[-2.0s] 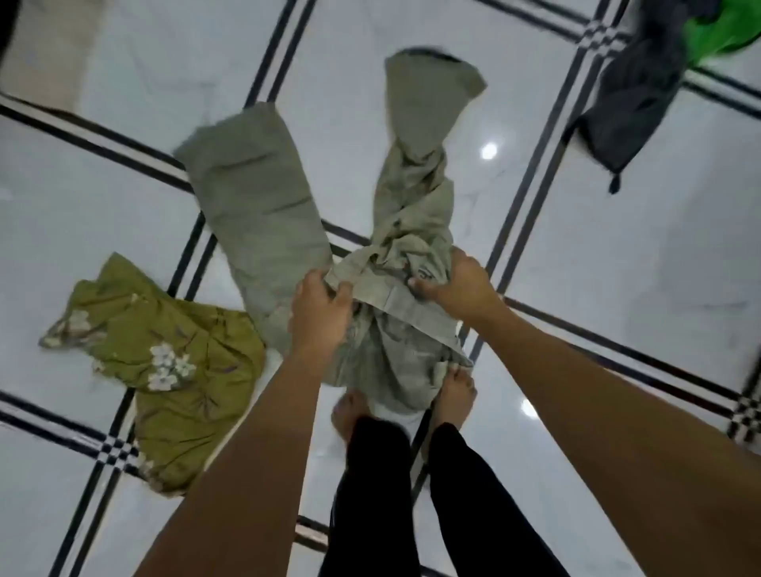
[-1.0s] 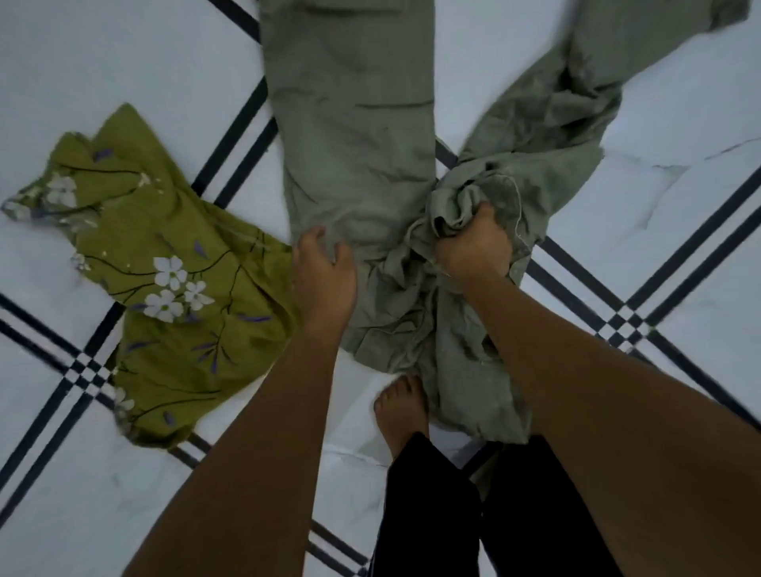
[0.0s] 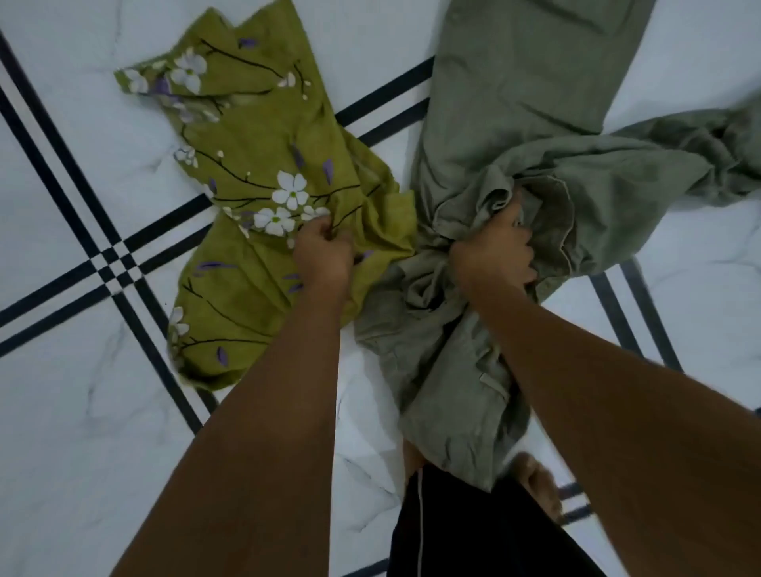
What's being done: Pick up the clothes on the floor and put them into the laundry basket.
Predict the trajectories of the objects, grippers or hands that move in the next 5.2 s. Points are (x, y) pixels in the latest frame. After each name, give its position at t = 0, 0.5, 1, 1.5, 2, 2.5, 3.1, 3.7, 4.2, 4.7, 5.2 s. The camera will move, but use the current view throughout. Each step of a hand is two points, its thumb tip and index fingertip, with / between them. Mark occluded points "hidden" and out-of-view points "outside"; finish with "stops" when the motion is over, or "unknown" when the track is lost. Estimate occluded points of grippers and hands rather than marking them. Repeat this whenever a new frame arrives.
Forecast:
grey-green trousers: (499, 220) outside hidden hidden hidden hidden hidden hidden hidden hidden hidden
olive floral garment: (274, 208) (628, 56) hidden hidden hidden hidden hidden hidden hidden hidden hidden

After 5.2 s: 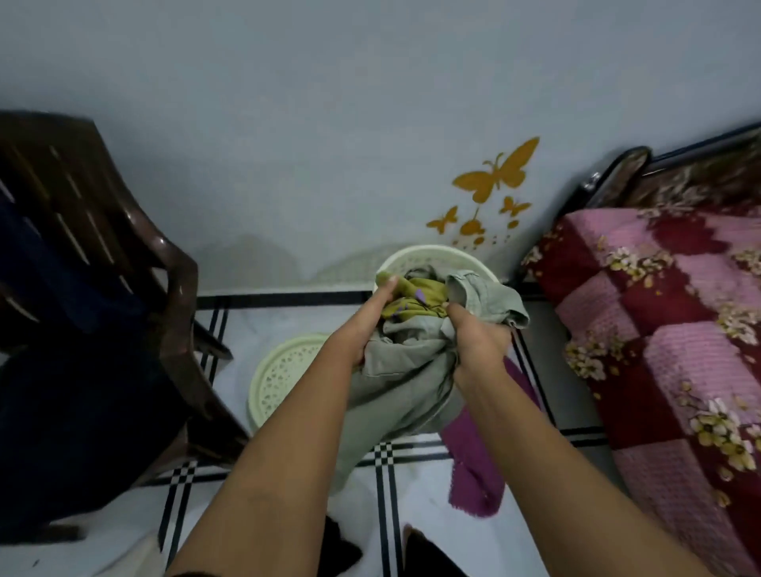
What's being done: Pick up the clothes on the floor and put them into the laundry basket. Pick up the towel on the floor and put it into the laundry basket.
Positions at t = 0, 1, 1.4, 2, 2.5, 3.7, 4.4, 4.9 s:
grey-green trousers: (416, 369) (453, 291) (459, 313) (451, 273) (446, 276) (439, 284) (431, 307) hidden
olive floral garment: (415, 301) (457, 242) (457, 242) (457, 242) (457, 242) (457, 242) hidden hidden
dark grey garment: (396, 338) (403, 332) (400, 332) (411, 339) stops
left hand: (400, 271)/(421, 301) (408, 302)/(381, 300) (442, 324)/(406, 338) (423, 286)/(427, 294) (425, 252)/(419, 254) (419, 297)/(407, 292) (417, 401)/(403, 389) (442, 417)/(434, 410)
right hand: (444, 301)/(471, 308) (461, 320)/(488, 332) (462, 344)/(471, 354) (469, 270)/(466, 276) (451, 234)/(468, 253) (450, 299)/(452, 302) (441, 396)/(453, 396) (467, 419)/(497, 436)

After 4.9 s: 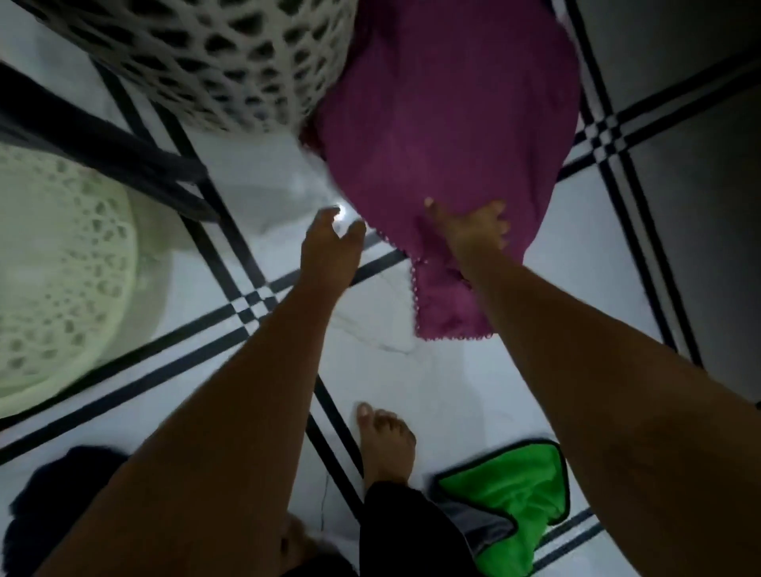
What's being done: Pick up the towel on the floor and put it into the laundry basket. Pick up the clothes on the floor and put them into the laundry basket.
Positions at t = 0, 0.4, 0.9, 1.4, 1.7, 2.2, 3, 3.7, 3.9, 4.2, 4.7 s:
magenta cloth: (452, 137) (443, 190) (495, 333) (498, 425) (474, 418) outside hidden hidden hidden hidden hidden
green and grey towel: (505, 506) (505, 506) (505, 506) (502, 533) (484, 506) outside hidden outside stops
left hand: (360, 222)/(341, 209) (409, 244)/(375, 231) (514, 413)/(500, 363) (484, 527)/(492, 506) (463, 527)/(468, 498) outside unknown
right hand: (424, 200)/(498, 209) (464, 266)/(468, 267) (598, 457)/(582, 439) (526, 555)/outside (396, 549)/(388, 546) outside unknown

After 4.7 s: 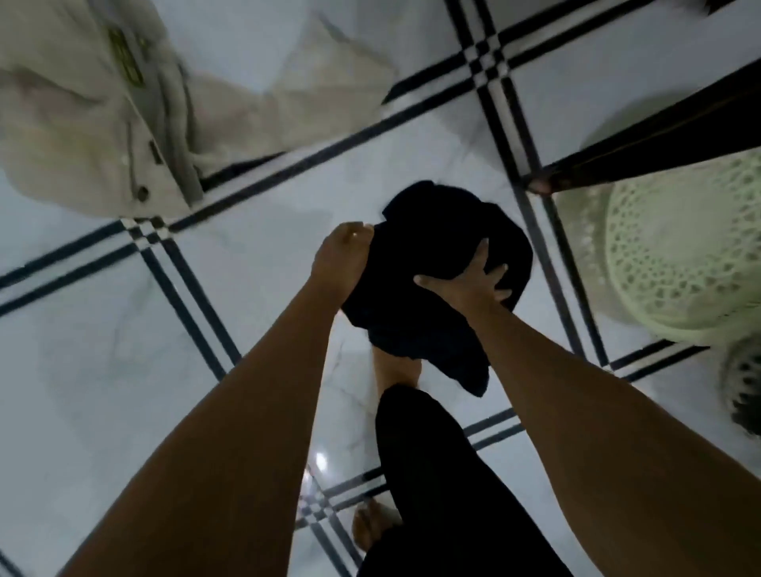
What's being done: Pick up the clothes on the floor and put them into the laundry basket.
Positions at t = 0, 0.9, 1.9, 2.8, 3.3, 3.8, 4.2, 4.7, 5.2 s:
small black garment: (438, 274) (208, 62) (140, 76) hidden hidden outside outside outside outside
beige trousers: (107, 107) (107, 107) (108, 107) hidden hidden outside outside outside outside
left hand: (370, 227)/(369, 231) (36, 46)/outside outside/(6, 84) unknown
right hand: (415, 276)/(489, 243) (186, 27)/(230, 4) (11, 93)/(78, 70) unknown

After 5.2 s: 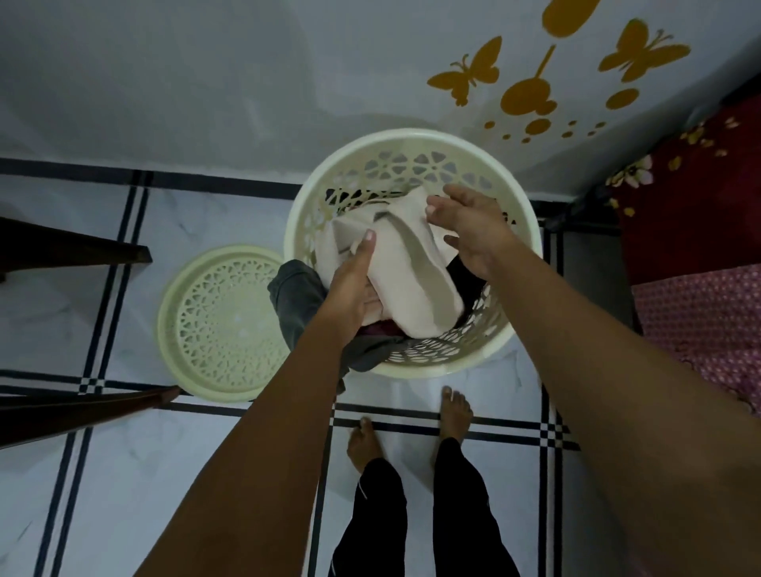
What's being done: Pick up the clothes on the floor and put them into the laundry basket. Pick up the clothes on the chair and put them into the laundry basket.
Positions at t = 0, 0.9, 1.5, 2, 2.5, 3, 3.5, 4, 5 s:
cream perforated laundry basket: (413, 252) (411, 259) (438, 316) (441, 320) (441, 331) stops
beige trousers: (392, 262) (402, 281) (402, 281) (402, 281) (402, 281) hidden hidden hidden hidden
dark grey garment: (303, 307) (315, 327) (332, 383) (401, 287) (429, 358) stops
left hand: (375, 238)/(381, 255) (352, 357)/(325, 349) (357, 442)/(346, 432) (425, 425)/(433, 389) (418, 458)/(391, 409) unknown
right hand: (425, 212)/(435, 195) (474, 372)/(484, 363) (494, 448)/(534, 432) (508, 417)/(507, 410) (509, 440)/(484, 457) outside outside outside unknown

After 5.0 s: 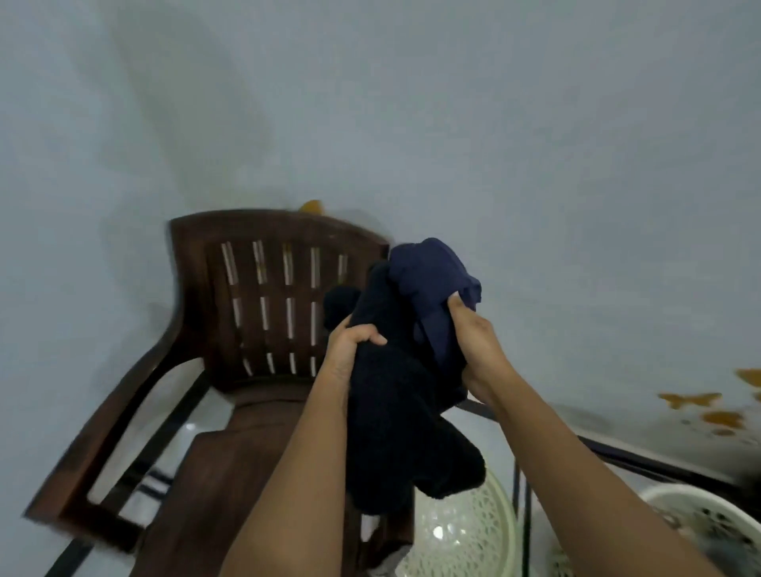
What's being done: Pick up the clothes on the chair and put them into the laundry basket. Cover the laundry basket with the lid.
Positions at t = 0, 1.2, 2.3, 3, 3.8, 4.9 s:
round cream basket lid: (458, 529) (458, 529) (458, 529) (458, 529) (458, 529) (489, 483)
thick black garment: (398, 399) outside outside outside outside outside
navy blue garment: (434, 292) outside outside (668, 574) outside outside
left hand: (384, 342)/(388, 318) outside/(690, 533) outside/(642, 544) outside/(648, 554) (662, 536)/(637, 508) (504, 514)/(495, 504)
right hand: (446, 295)/(429, 322) outside outside outside/(672, 565) (688, 544)/(688, 519) (523, 542)/(524, 538)

